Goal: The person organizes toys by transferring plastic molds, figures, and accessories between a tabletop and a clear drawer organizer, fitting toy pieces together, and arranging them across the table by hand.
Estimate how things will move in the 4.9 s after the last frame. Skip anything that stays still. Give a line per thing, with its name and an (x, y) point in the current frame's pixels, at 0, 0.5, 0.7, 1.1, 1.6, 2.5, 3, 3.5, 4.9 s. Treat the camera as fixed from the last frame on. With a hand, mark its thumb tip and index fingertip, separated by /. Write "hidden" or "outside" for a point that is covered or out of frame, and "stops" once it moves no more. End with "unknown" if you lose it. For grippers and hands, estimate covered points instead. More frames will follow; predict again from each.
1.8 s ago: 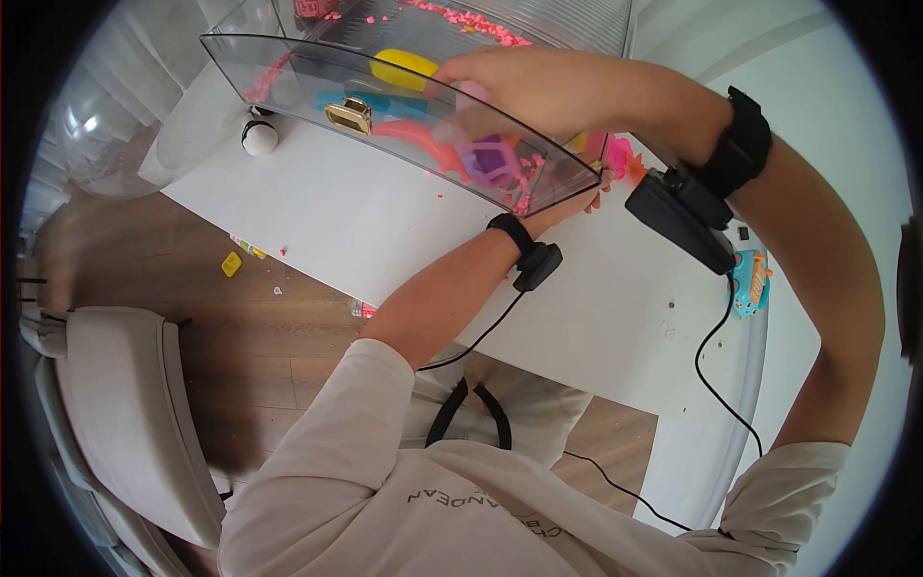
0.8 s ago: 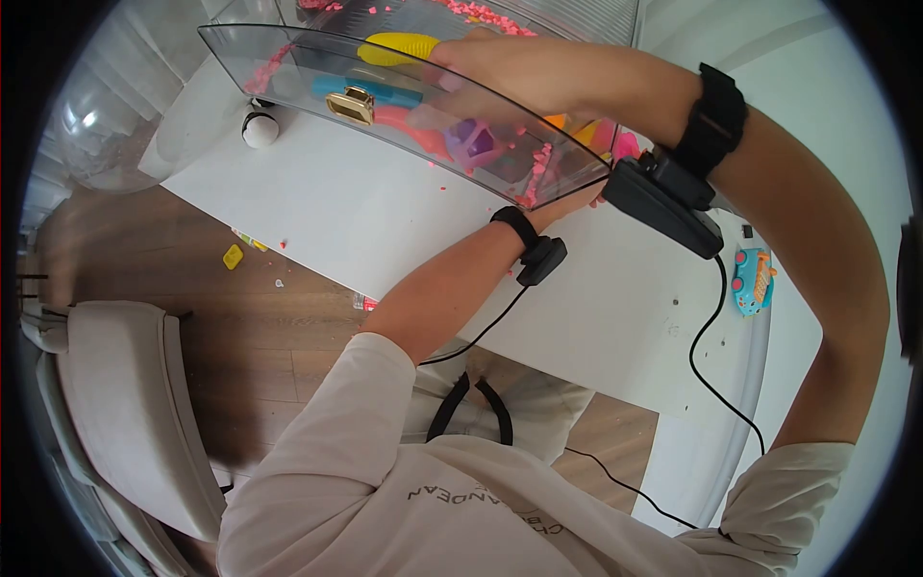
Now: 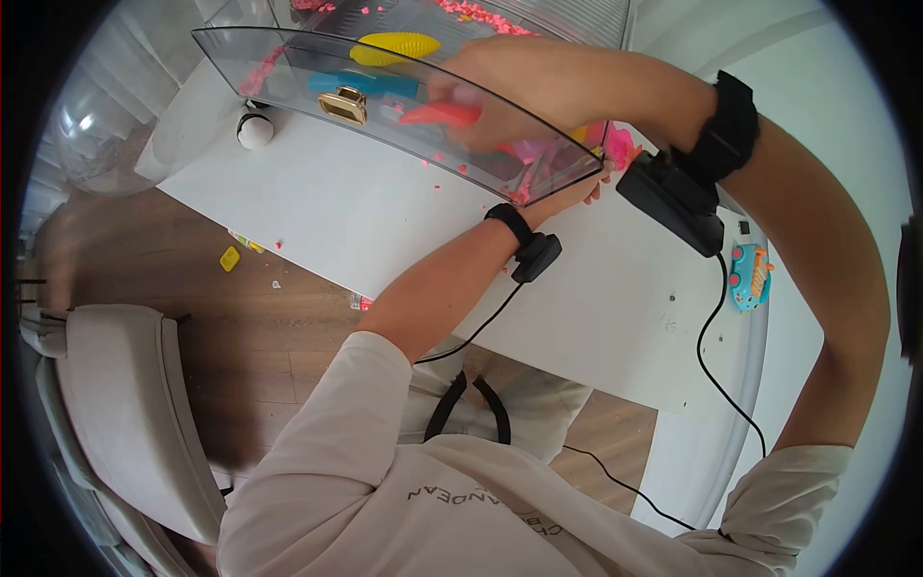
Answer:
pink and purple toy car: (531, 147) (535, 143) (555, 99) (673, 236) (687, 244) (702, 252) (707, 242) (704, 211) (704, 212)
red toy chili pepper: (444, 114) (467, 65) (516, 29) (678, 193) (668, 233) (653, 252) (655, 250) (654, 242) (682, 256)
pale pink toy fish: (445, 79) (450, 88) (463, 50) (646, 194) (655, 214) (667, 243) (667, 242) (668, 239) (697, 260)
left hand: (612, 168)/(609, 171) (611, 167)/(611, 173) (611, 167)/(610, 174) (634, 165)/(658, 199) (665, 202)/(679, 236) (671, 239)/(677, 236) (671, 237)/(676, 235) (671, 231)/(676, 232) (702, 242)/(707, 253)
right hand: (490, 144)/(469, 113) (493, 87)/(478, 66) (566, 39)/(543, 19) (665, 202)/(662, 185) (649, 242)/(660, 231) (719, 231)/(704, 237) (716, 237)/(713, 230) (713, 210)/(709, 202) (694, 257)/(707, 238)

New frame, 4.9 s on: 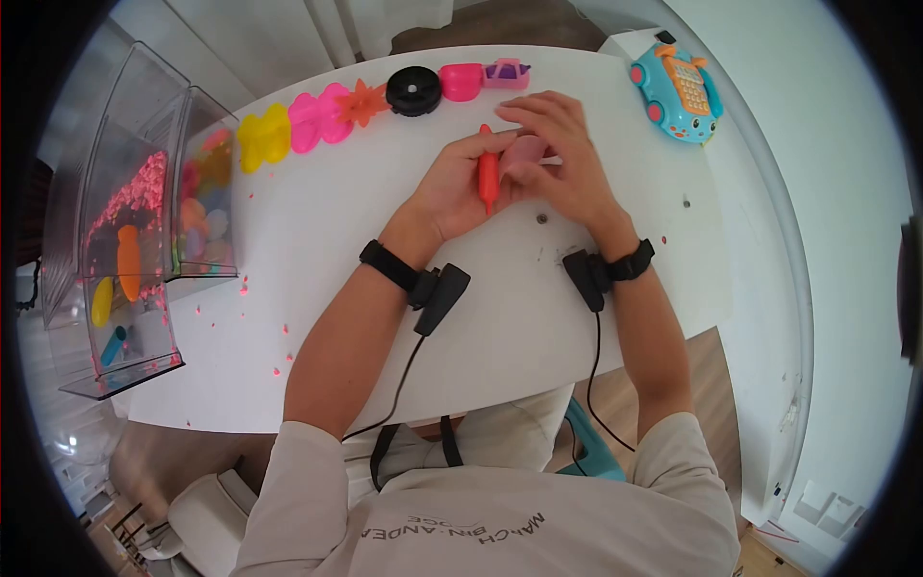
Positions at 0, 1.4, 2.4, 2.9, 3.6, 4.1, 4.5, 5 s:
red toy chili pepper: (487, 172) (555, 74) (563, 75) stops
pale pink toy fish: (521, 156) (516, 166) (505, 163) (611, 110) (610, 82) stops
left hand: (502, 128)/(539, 128) (494, 106)/(556, 144) (480, 100)/(536, 121) (492, 104)/(554, 129) (489, 104)/(554, 129) (490, 104)/(552, 131) (487, 103)/(550, 129) (335, 152)/(390, 142)
right hand: (511, 156)/(508, 114) (573, 80)/(574, 67) (520, 167)/(507, 145) (623, 112)/(625, 98) (619, 88)/(620, 75) (609, 86)/(607, 65) (616, 90)/(611, 66) (595, 129)/(585, 130)

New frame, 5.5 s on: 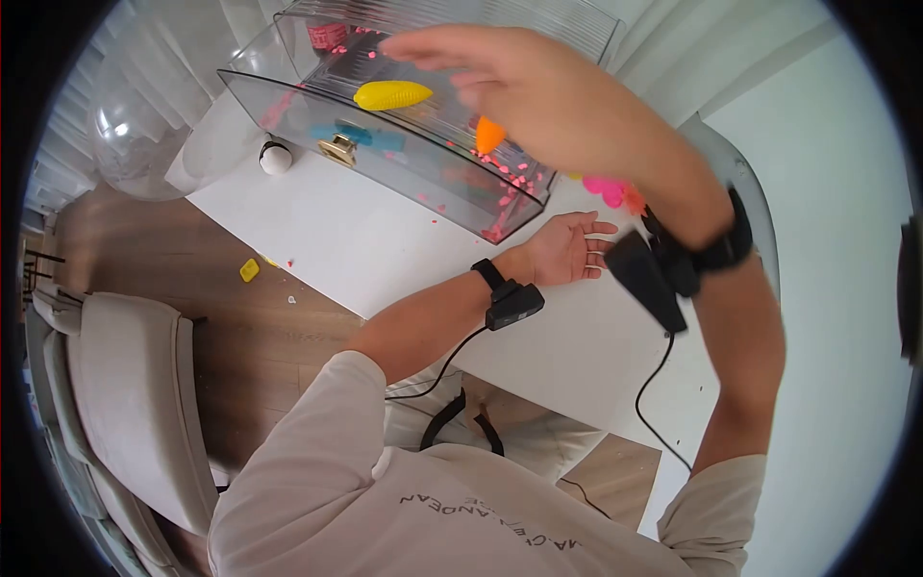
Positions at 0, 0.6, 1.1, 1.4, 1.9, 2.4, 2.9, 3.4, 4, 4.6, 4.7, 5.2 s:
yellow toy corn cob: (392, 95) (443, 126) (453, 117) (460, 110) (475, 96) (635, 206) (596, 249) (583, 233) (584, 210) (593, 209) (592, 207) (615, 171)
orange toy carrot: (490, 134) (496, 162) (500, 185) (502, 199) (508, 155) (645, 258) (619, 249) (598, 242) (588, 226) (582, 225) (581, 223) (585, 239)
blue plastic tube: (361, 137) (361, 137) (361, 137) (416, 166) (446, 80) (636, 222) (578, 262) (572, 255) (571, 242) stops
left hand: (591, 209)/(610, 226) (598, 218)/(610, 236) (592, 207)/(610, 225) (595, 207)/(610, 227) (599, 216)/(613, 234) (587, 195)/(623, 226) (594, 203)/(617, 230) (590, 198)/(602, 211) (570, 178)/(582, 192) (572, 179)/(585, 192) (572, 178)/(584, 191) (590, 192)/(592, 207)
right hand: (477, 87)/(410, 52) (444, 182)/(417, 116) (438, 179)/(423, 141) (469, 178)/(458, 149) (442, 155)/(432, 133) (619, 230)/(618, 205) (592, 269)/(593, 213) (632, 224)/(638, 204) (620, 181)/(621, 159) (621, 190)/(622, 160) (611, 190)/(611, 163) (614, 181)/(613, 160)

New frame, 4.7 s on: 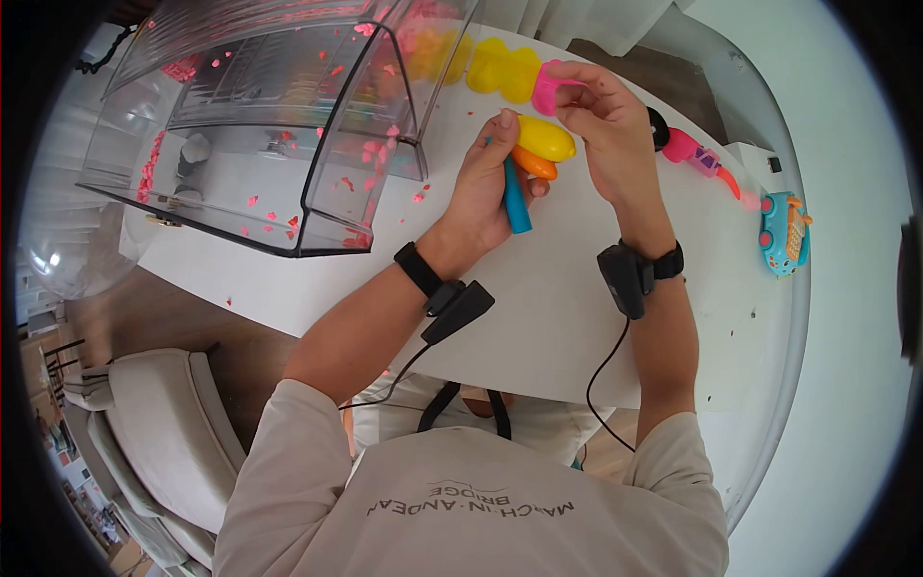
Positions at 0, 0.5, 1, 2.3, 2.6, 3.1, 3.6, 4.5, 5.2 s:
yellow toy corn cob: (544, 138) (563, 81) (501, 101) (496, 96) stops
orange toy carrot: (535, 163) (541, 184) (542, 178) (545, 185) (578, 140) (567, 132) (566, 122) stops
blue plastic tube: (515, 196) (515, 204) (530, 186) (522, 188) (509, 147) (520, 156) (518, 154) (518, 154) (579, 197)
left hand: (498, 107)/(528, 118) (527, 121)/(540, 139) (543, 201)/(544, 193) (550, 208)/(548, 126) (544, 166)/(537, 128) (545, 173)/(538, 151) (544, 173)/(538, 152) (547, 174)/(540, 154) (543, 211)/(581, 140)
right hand: (563, 110)/(551, 72) (561, 96)/(555, 67) (504, 115)/(503, 87) (558, 189)/(549, 164) (592, 152)/(603, 140) (577, 151)/(592, 132) (584, 148)/(591, 127) (581, 154)/(586, 123) (593, 200)/(594, 182)

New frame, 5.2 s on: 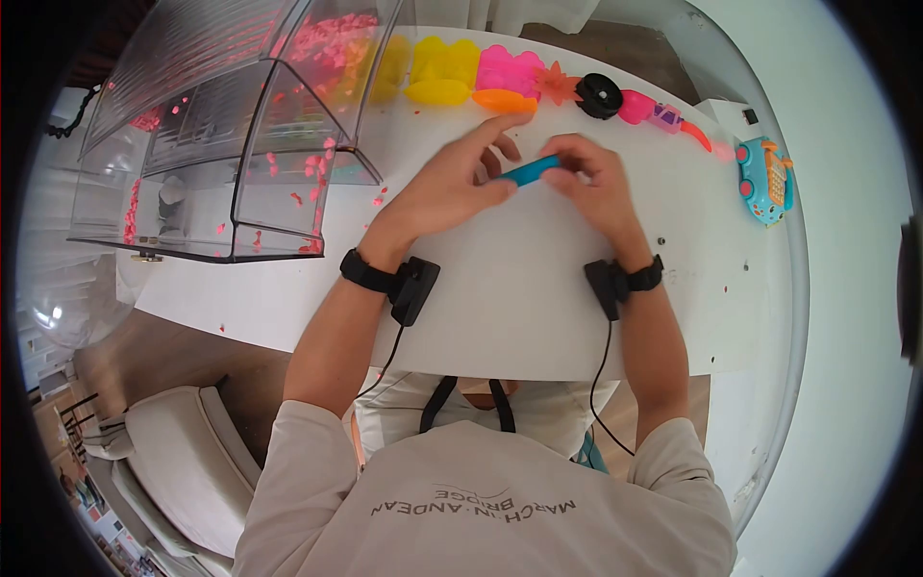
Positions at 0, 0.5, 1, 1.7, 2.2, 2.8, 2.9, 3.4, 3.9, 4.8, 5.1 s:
blue plastic tube: (529, 172) (585, 130) (582, 123) stops
clear drawer with gold handle and pink confetti: (199, 205) (199, 205) (199, 205) (199, 205) (199, 205) (199, 205) (199, 205) (199, 205) (199, 205) (165, 153) (158, 167)
clear drawer with assorted colorful toys: (263, 137) (263, 137) (263, 137) (263, 137) (263, 137) (263, 137) (263, 137) (263, 137) (263, 137) (263, 137) (277, 151)
left hand: (497, 192)/(522, 116) (508, 166)/(520, 161) (508, 164)/(523, 161) (508, 166)/(522, 163) (509, 165)/(521, 162) (509, 164)/(523, 160) (509, 164)/(523, 161) (510, 164)/(522, 161) (510, 164)/(515, 160) (295, 207)/(305, 200) (224, 194)/(234, 188)
right hand: (548, 173)/(546, 155) (609, 153)/(619, 138) (606, 141)/(621, 124) (610, 144)/(620, 134) (611, 142)/(615, 132) (613, 148)/(608, 142) (613, 146)/(607, 140) (611, 146)/(607, 136) (551, 79)/(551, 24) (237, 124)/(189, 93) (230, 127)/(184, 92)

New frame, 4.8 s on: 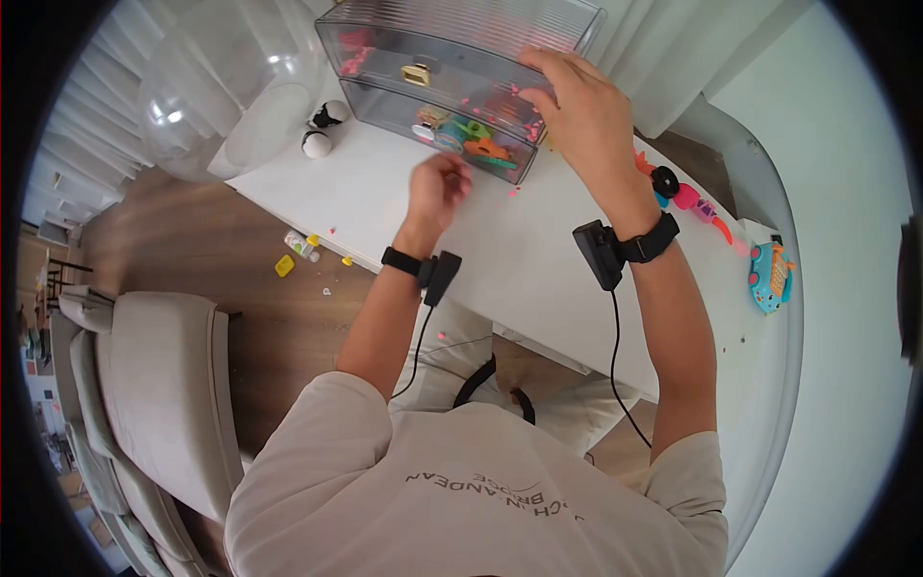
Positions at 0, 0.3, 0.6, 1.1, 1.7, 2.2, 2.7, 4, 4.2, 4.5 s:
clear drawer with assorted colorful toys: (437, 131) (438, 129) (423, 146) (417, 160) (416, 157) (423, 159) (422, 159) stops
bunch of orange, green and magenta toys: hidden hidden (481, 149) (481, 149) (466, 163) (458, 170) (449, 174) (431, 165) (429, 167) (416, 163)
left hand: (461, 168)/(471, 167) (414, 130)/(423, 131) (386, 157)/(397, 164) (361, 182)/(375, 186) (316, 162)/(332, 164) stops
right hand: (527, 94)/(529, 63) (527, 92)/(530, 61) (527, 92)/(529, 62) (526, 92)/(526, 60) (417, 155)/(432, 120) (431, 170)/(465, 140) (422, 180)/(446, 156) (446, 184)/(434, 161) (446, 191)/(429, 152) (428, 187)/(401, 145)

